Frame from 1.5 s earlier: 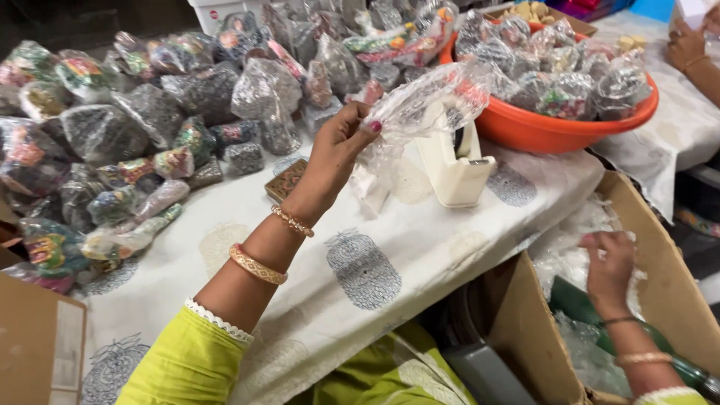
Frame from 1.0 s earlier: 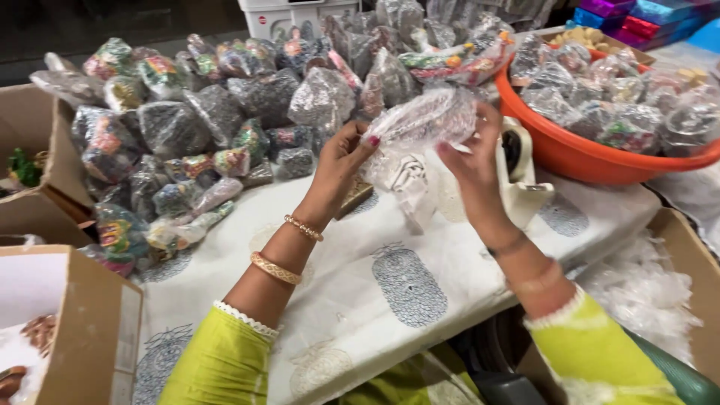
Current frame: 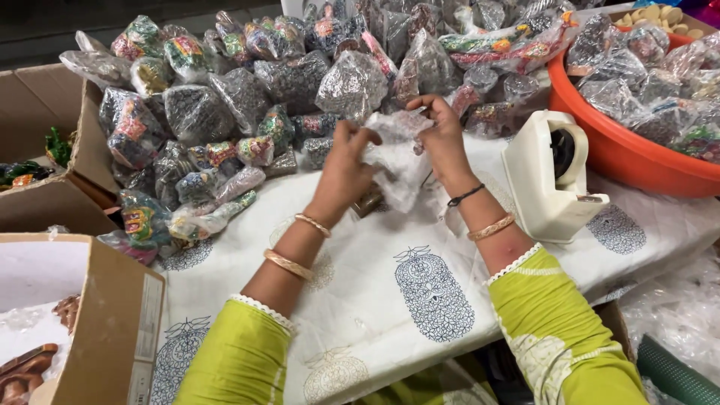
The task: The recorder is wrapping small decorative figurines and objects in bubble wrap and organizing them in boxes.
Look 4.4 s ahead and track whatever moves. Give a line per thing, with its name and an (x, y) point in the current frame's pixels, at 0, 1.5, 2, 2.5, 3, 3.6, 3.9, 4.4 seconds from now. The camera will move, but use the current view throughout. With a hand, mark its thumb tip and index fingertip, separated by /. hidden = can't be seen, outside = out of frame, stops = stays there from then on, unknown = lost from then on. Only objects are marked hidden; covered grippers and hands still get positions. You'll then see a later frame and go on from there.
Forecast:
clear bubble wrap sheet: (397, 155) (364, 180) (354, 182) (345, 166) (337, 151) (367, 152) (358, 142) (360, 148)
left hand: (379, 168)/(381, 140) (351, 143)/(353, 132) (342, 130)/(325, 139) (322, 116)/(312, 125) (289, 107)/(286, 110) (374, 168)/(366, 144) (357, 162)/(347, 148) (343, 144)/(342, 138)
right hand: (415, 132)/(411, 107) (375, 156)/(374, 139) (370, 156)/(370, 153) (376, 148)/(373, 145) (377, 160)/(377, 140) (394, 137)/(392, 126) (392, 133)/(381, 128) (381, 150)/(381, 145)

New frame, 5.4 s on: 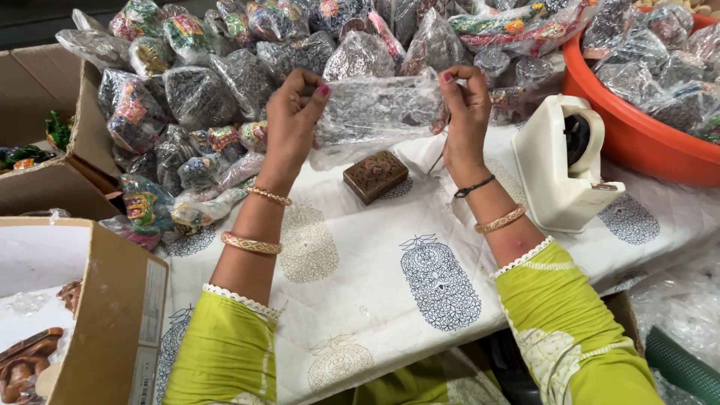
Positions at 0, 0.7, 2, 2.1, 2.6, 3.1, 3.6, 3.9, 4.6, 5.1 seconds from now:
clear bubble wrap sheet: (377, 113) (392, 159) (379, 171) (377, 172) (372, 176) (378, 183) (373, 194) stops
left hand: (327, 89)/(326, 92) (373, 125)/(367, 104) (348, 98)/(343, 98) (345, 97)/(341, 98) (355, 107)/(353, 101) (384, 148)/(369, 102) (378, 156)/(365, 108) (375, 159)/(369, 114) (379, 155)/(373, 115) (380, 158)/(375, 116)
right hand: (444, 78)/(447, 79) (401, 109)/(395, 118) (383, 141)/(380, 129) (380, 146)/(379, 136) (400, 105)/(379, 108) (382, 130)/(381, 126) (380, 133)/(376, 124) (377, 145)/(374, 139) (388, 128)/(390, 123) (394, 120)/(396, 116)

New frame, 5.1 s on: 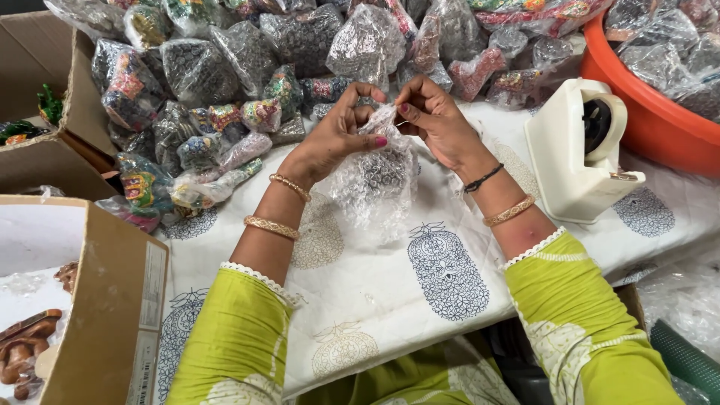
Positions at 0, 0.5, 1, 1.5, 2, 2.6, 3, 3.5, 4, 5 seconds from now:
clear bubble wrap sheet: (375, 180) (376, 183) (378, 181) (380, 175) (380, 177) (379, 176) (394, 181) (404, 189) (405, 179) (392, 168)
left hand: (386, 145)/(383, 101) (372, 116)/(374, 100) (363, 110)/(352, 88) (368, 115)/(368, 88) (378, 122)/(371, 93) (373, 137)/(374, 98) (402, 134)/(388, 123) (403, 167)/(397, 151) (402, 148)/(398, 136) (388, 117)/(386, 117)
right hand: (402, 105)/(404, 101) (386, 130)/(390, 100) (380, 128)/(376, 114) (394, 110)/(391, 95) (385, 123)/(385, 115) (399, 117)/(399, 116) (401, 113)/(401, 107) (406, 120)/(404, 115) (411, 94)/(400, 99) (408, 96)/(406, 103)

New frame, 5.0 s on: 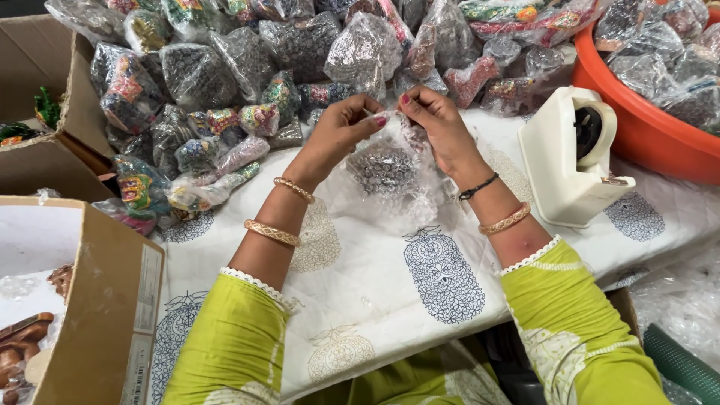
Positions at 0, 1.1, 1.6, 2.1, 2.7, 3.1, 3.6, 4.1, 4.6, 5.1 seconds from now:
clear bubble wrap sheet: (388, 171) (384, 169) (360, 138) (380, 167) (388, 166) (395, 172) (394, 171) (392, 157) (400, 162) (404, 161)
left hand: (384, 121)/(382, 121) (360, 99)/(353, 100) (328, 83)/(325, 87) (370, 106)/(366, 104) (394, 139)/(385, 98) (382, 155)/(380, 124) (389, 153)/(379, 136) (365, 110)/(365, 117) (385, 115)/(375, 120) (396, 120)/(383, 128)
right hand: (403, 100)/(401, 108) (386, 124)/(397, 107) (380, 137)/(384, 132) (382, 125)/(376, 112) (389, 121)/(392, 106) (392, 130)/(399, 110) (404, 105)/(415, 91) (388, 130)/(388, 107) (396, 111)/(401, 102) (402, 106)/(409, 103)

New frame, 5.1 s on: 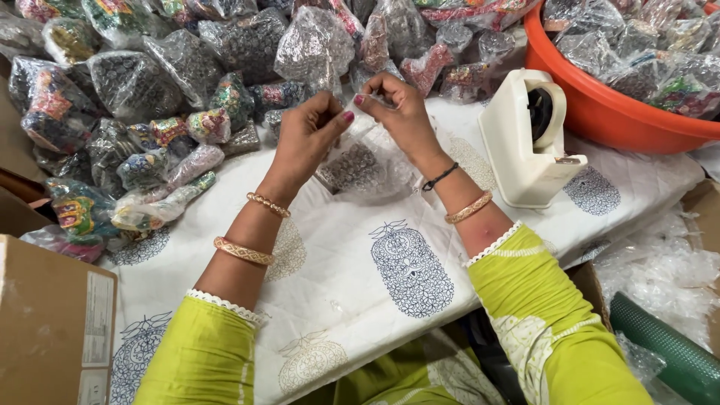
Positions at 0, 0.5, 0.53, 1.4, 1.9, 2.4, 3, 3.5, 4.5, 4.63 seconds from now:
clear bubble wrap sheet: (366, 158) (352, 135) (352, 135) (363, 149) (360, 151) (364, 151) (372, 156) (364, 150) (358, 158) (357, 158)
left hand: (352, 116)/(339, 125) (310, 98)/(299, 101) (310, 99)/(298, 100) (342, 133)/(324, 96) (344, 138)/(336, 96) (351, 144)/(349, 96) (364, 143)/(354, 90) (351, 111)/(345, 98) (323, 104)/(318, 110) (322, 106)/(317, 111)
right hand: (357, 102)/(364, 98) (377, 90)/(383, 84) (378, 88)/(384, 84) (360, 110)/(352, 101) (350, 108)/(355, 108) (357, 97)/(366, 97) (371, 92)/(373, 94) (378, 94)/(362, 88) (339, 148)/(350, 143) (339, 149)/(354, 146)

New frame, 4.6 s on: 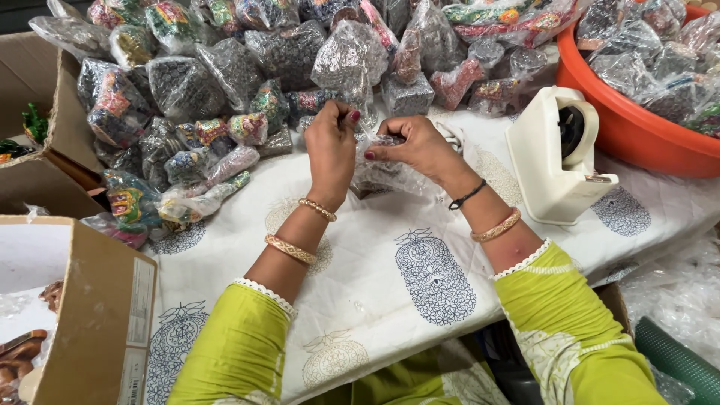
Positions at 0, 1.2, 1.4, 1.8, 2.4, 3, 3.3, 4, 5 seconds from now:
clear bubble wrap sheet: (385, 163) (382, 163) (385, 166) (383, 166) (380, 167) (370, 161) (371, 151) (375, 151) (379, 156)
left hand: (355, 112)/(350, 117) (325, 105)/(347, 113) (360, 115)/(363, 122) (365, 125)/(370, 131) (359, 126)/(365, 134) (335, 103)/(344, 115) (317, 95)/(328, 113) (364, 107)/(359, 122) (378, 134)/(367, 107)
right hand: (368, 154)/(382, 152) (380, 144)/(379, 145) (379, 146)/(380, 146) (374, 143)/(379, 123) (371, 145)/(376, 135) (378, 145)/(388, 108) (386, 135)/(385, 123) (382, 128)/(382, 107) (398, 119)/(385, 101)

